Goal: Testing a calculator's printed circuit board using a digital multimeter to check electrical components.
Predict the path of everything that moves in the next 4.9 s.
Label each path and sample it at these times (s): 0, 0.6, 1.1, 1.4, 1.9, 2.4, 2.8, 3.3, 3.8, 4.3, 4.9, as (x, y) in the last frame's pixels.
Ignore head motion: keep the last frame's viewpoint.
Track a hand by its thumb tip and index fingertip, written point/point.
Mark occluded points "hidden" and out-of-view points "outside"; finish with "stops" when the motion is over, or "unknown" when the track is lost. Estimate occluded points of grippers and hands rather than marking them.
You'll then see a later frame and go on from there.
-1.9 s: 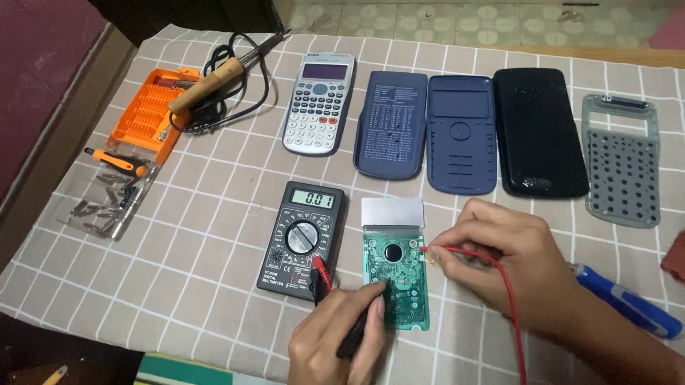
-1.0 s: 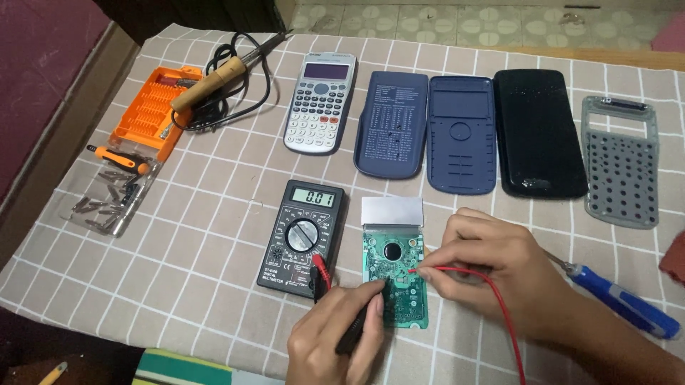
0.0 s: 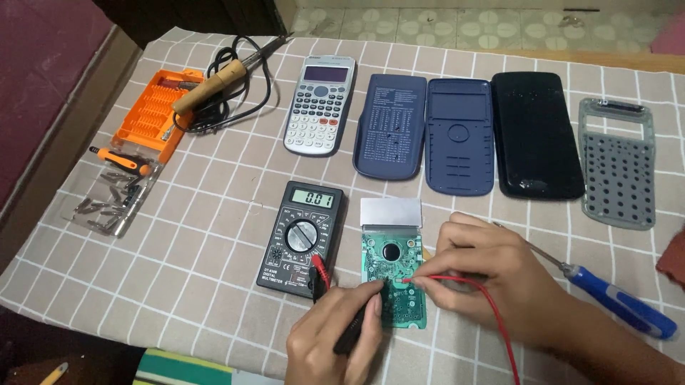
black digital multimeter: (301, 238) (301, 238) (301, 238) (301, 238) (295, 241) (305, 247) (302, 254) (300, 268) (301, 262) (305, 250) (307, 239)
red test lead: (477, 284) (477, 322) (485, 308) (522, 258) (329, 293) (307, 292) (303, 299) (305, 303) (301, 300) (297, 276) (541, 186)
black test probe: (354, 327) (359, 350) (351, 366) (264, 381) (236, 346) (255, 324) (250, 321) (244, 324) (246, 323) (246, 326) (256, 334)
left hand: (376, 301)/(383, 286) (400, 332)/(394, 316) (392, 332)/(389, 338) (276, 360)/(309, 360) (251, 294)/(244, 262) (266, 284)/(259, 255) (265, 278)/(259, 252) (258, 278)/(255, 254) (259, 278)/(257, 251) (261, 278)/(258, 250) (268, 313)/(249, 250)
right hand: (411, 284)/(410, 281) (405, 325)/(399, 321) (414, 314)/(404, 318) (424, 218)/(402, 239) (296, 252)/(313, 234) (313, 252)/(321, 240) (303, 245)/(304, 249) (302, 253)/(302, 250) (302, 252)/(305, 252) (298, 239)/(291, 247) (455, 144)/(412, 159)

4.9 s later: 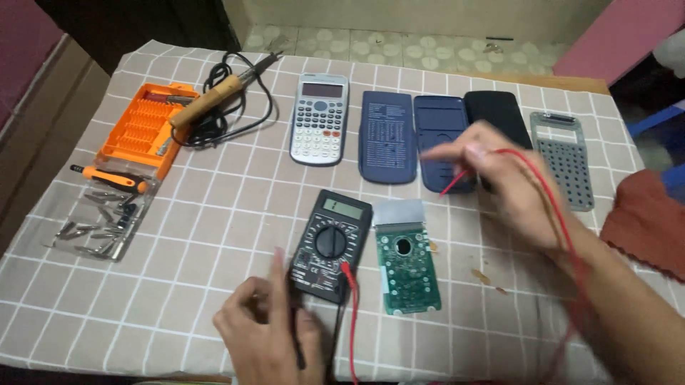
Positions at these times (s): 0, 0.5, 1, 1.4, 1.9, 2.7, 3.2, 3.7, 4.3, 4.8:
red test lead: (538, 176) (467, 247) (469, 241) (480, 235) (492, 218) (483, 229) (492, 232) (492, 228) (485, 230) (485, 230)
black test probe: (294, 337) (354, 333) (408, 325) (384, 339) (388, 297) (368, 288) (397, 313) (396, 314) (403, 316) (404, 308)
left hand: (301, 316)/(277, 256) (373, 313)/(365, 277) (421, 315)/(416, 276) (403, 331)/(404, 300) (400, 282)/(394, 268) (384, 278)/(374, 259) (409, 296)/(403, 277) (408, 299)/(403, 280) (417, 298)/(410, 281) (418, 295)/(411, 275)
right hand: (470, 147)/(424, 162) (423, 246)/(407, 237) (422, 238)/(407, 229) (429, 230)/(412, 224) (432, 213)/(420, 218) (432, 223)/(414, 217) (441, 230)/(424, 219) (445, 236)/(434, 233) stops

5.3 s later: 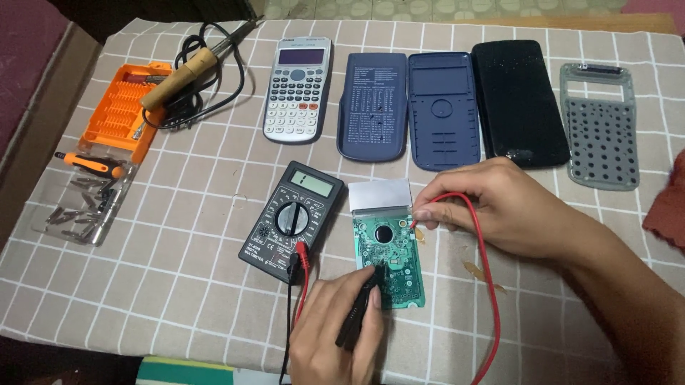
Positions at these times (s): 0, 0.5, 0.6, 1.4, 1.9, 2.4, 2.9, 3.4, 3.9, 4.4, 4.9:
black test probe: (359, 309) (361, 305) (361, 305) (361, 308) (360, 307) (360, 307) (360, 307) (362, 309) (369, 315) (374, 311) (374, 310)
left hand: (376, 294)/(372, 270) (379, 291)/(375, 265) (380, 291)/(375, 266) (379, 293)/(377, 271) (377, 292)/(376, 270) (377, 291)/(375, 270) (378, 292)/(376, 271) (378, 290)/(378, 273) (391, 297)/(390, 277) stops

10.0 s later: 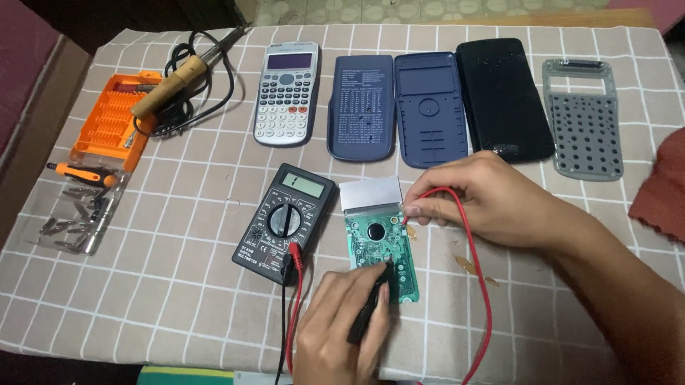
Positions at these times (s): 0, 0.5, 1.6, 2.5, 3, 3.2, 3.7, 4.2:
red test lead: (462, 212) (462, 210) (473, 217) (382, 313) (367, 299) (339, 302) (334, 344) (357, 289)
black test probe: (368, 307) (367, 305) (361, 312) (344, 281) (354, 292) (368, 260) (470, 182) (468, 233)
left hand: (388, 291)/(386, 271) (384, 290)/(382, 269) (378, 293)/(378, 268) (367, 274)/(348, 238) (385, 284)/(364, 246) (369, 294)/(350, 260) (326, 303)/(330, 295) (376, 308)/(372, 272)
right hand: (411, 216)/(404, 210) (412, 217)/(403, 209) (407, 219)/(400, 215) (374, 267)/(361, 268) (374, 268)/(364, 247) (394, 236)/(397, 219) (409, 192)/(413, 188) (412, 257)/(414, 257)

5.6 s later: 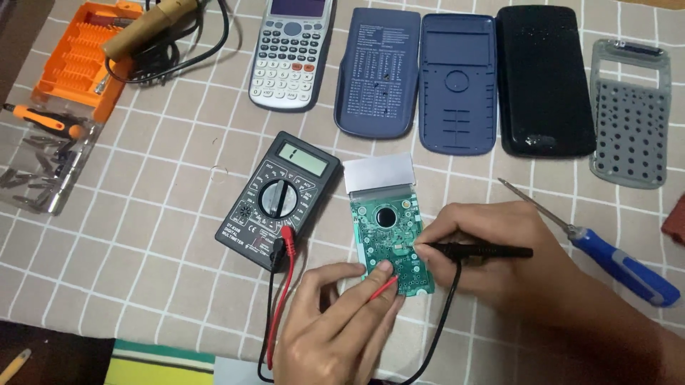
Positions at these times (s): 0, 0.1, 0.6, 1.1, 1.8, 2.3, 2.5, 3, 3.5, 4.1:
red test lead: (381, 289) (381, 289) (382, 287) (364, 283) (349, 293) (349, 255) (352, 239) (349, 228) stops
left hand: (403, 294)/(392, 285) (402, 295)/(392, 286) (406, 298)/(393, 286) (383, 305)/(386, 272) (351, 309)/(339, 280) (329, 269)/(335, 246) (341, 249)/(334, 237) (337, 229)/(334, 231) stops

